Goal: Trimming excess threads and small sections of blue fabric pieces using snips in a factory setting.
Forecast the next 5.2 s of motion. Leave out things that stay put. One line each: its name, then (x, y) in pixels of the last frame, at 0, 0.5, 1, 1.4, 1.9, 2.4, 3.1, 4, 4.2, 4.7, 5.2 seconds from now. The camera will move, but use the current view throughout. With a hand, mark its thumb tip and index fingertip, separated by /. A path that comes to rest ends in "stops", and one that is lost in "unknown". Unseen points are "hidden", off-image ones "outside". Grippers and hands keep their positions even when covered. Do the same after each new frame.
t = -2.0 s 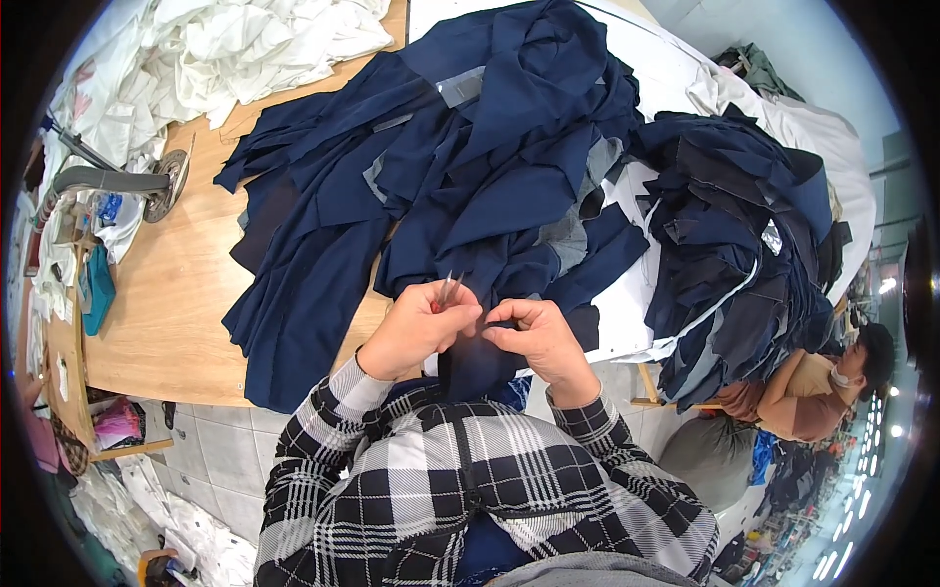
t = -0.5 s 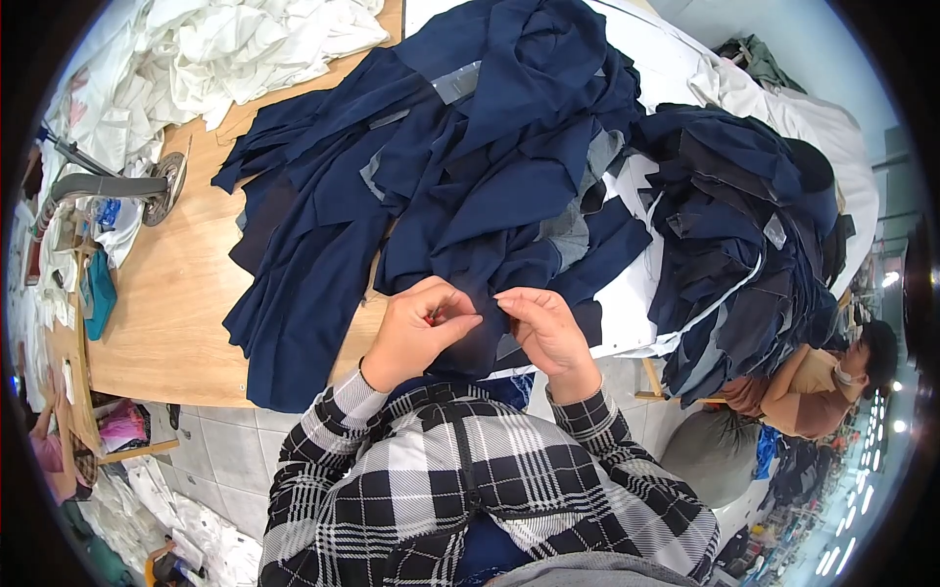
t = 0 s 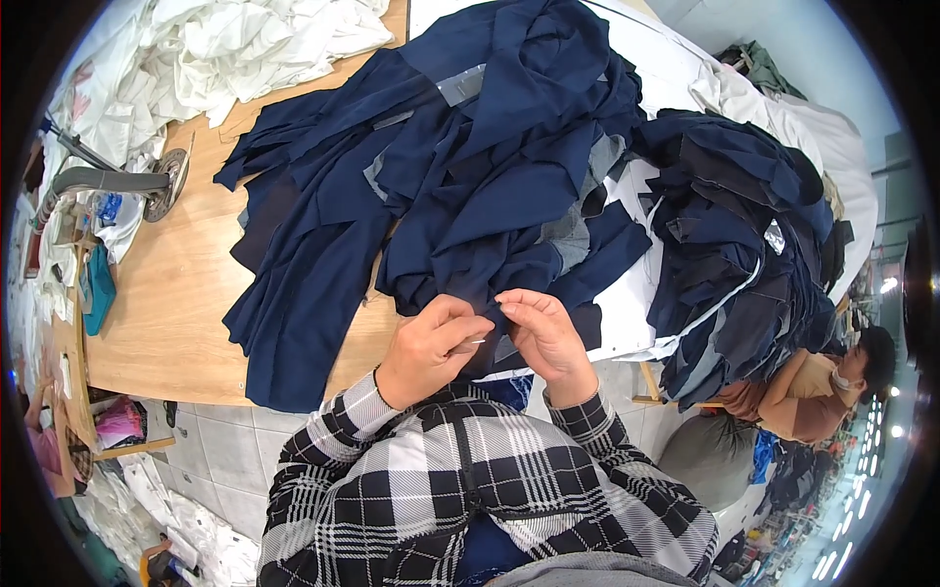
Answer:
small metal thread snips with red handle: (468, 342) (445, 309) (444, 307) (434, 304) (473, 320) (475, 316) (474, 316) (448, 308) (445, 297) (436, 292) (478, 317)
dark charcoal fabric piece with grey strip: (496, 345) (487, 350) (493, 346) (480, 340) (500, 344) (501, 343) (502, 343) (486, 344) (482, 336) (480, 334) (499, 342)
left hand: (480, 333)/(485, 322) (480, 328)/(487, 307) (485, 336)/(482, 323) (466, 309)/(461, 288) (487, 336)/(467, 303) (487, 332)/(466, 302) (488, 330)/(467, 303) (486, 322)/(477, 272) (477, 316)/(471, 265) (470, 308)/(463, 264) (488, 334)/(478, 300)
right hand: (509, 307)/(498, 297) (500, 327)/(493, 321) (511, 311)/(500, 311) (510, 309)/(501, 306) (509, 296)/(500, 293) (510, 298)/(499, 293) (510, 296)/(500, 292) (502, 303)/(495, 298) (505, 297)/(500, 293) (502, 313)/(497, 300) (507, 296)/(497, 290)

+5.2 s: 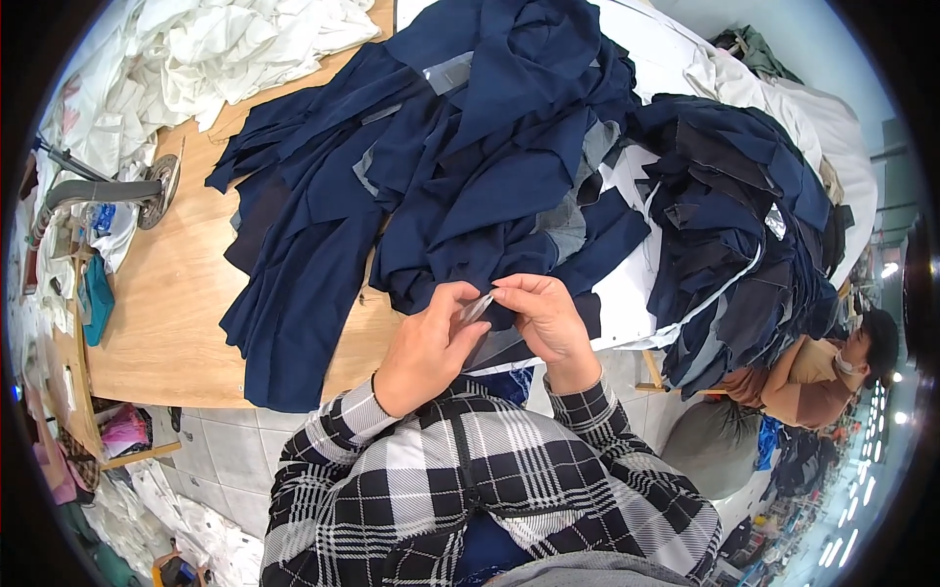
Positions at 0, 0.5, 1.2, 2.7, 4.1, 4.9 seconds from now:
small metal thread snips with red handle: (472, 311) (470, 307) (472, 303) (469, 305) (437, 300) (451, 285)
left hand: (483, 329)/(472, 294) (482, 318)/(466, 286) (486, 316)/(468, 290) (480, 316)/(461, 291) (471, 305)/(462, 273) (469, 298)/(455, 264)
right hand: (501, 289)/(491, 283) (502, 287)/(492, 281) (501, 290)/(493, 280) (502, 289)/(492, 280) (499, 299)/(491, 288) (484, 309)/(481, 301)

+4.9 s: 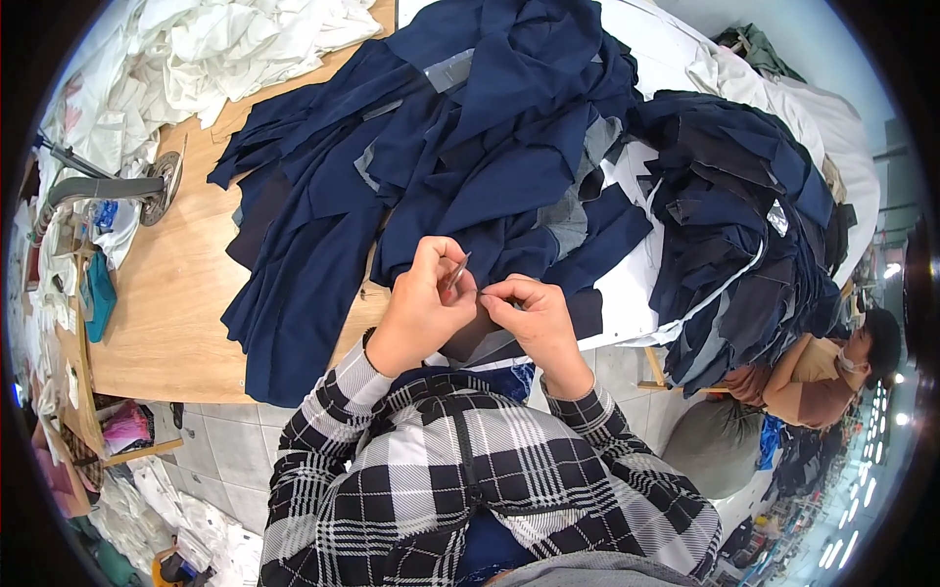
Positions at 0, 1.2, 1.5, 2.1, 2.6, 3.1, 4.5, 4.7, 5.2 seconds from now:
small metal thread snips with red handle: (452, 279) (468, 301) (457, 286) (433, 274) (417, 272) (464, 306) (434, 299) (431, 293) (453, 326)
left hand: (470, 292)/(456, 258) (469, 297)/(471, 238) (467, 298)/(454, 229) (467, 289)/(443, 230) (455, 277)/(437, 236) (476, 320)/(463, 282) (472, 317)/(474, 276) (470, 316)/(472, 277) (457, 316)/(469, 297)
right hand: (486, 303)/(482, 295) (487, 294)/(480, 289) (486, 297)/(479, 292) (488, 294)/(480, 289) (492, 293)/(484, 286) (503, 279)/(494, 273) (486, 301)/(485, 293) (486, 307)/(488, 297) (497, 289)/(490, 275)

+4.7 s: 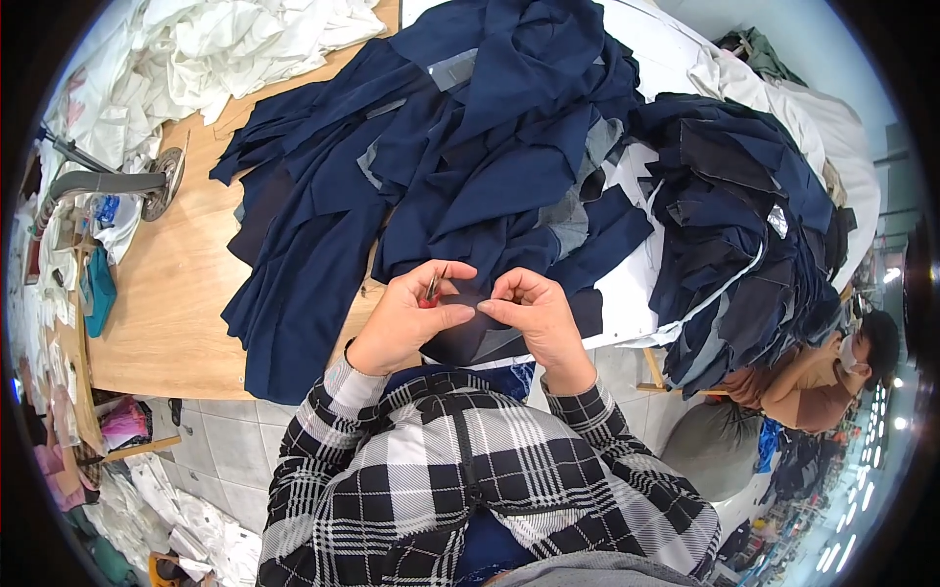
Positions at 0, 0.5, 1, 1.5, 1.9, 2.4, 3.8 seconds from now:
small metal thread snips with red handle: (432, 291) (454, 323) (466, 326) (451, 318) (446, 317) (438, 312) (458, 308)
dark charcoal fabric piece with grey strip: (468, 333) (483, 320) (490, 324) (483, 324) (481, 323) (476, 318) (479, 331)
left hand: (471, 314)/(473, 275) (458, 314)/(470, 294) (459, 319)/(475, 298) (460, 308)/(468, 297) (457, 308)/(467, 295) (451, 302)/(460, 289) (467, 322)/(449, 301)
right hand: (487, 305)/(489, 295) (498, 287)/(491, 274) (498, 284)/(497, 255) (491, 288)/(493, 253) (495, 284)/(495, 251) (504, 279)/(494, 250) (481, 301)/(481, 252)

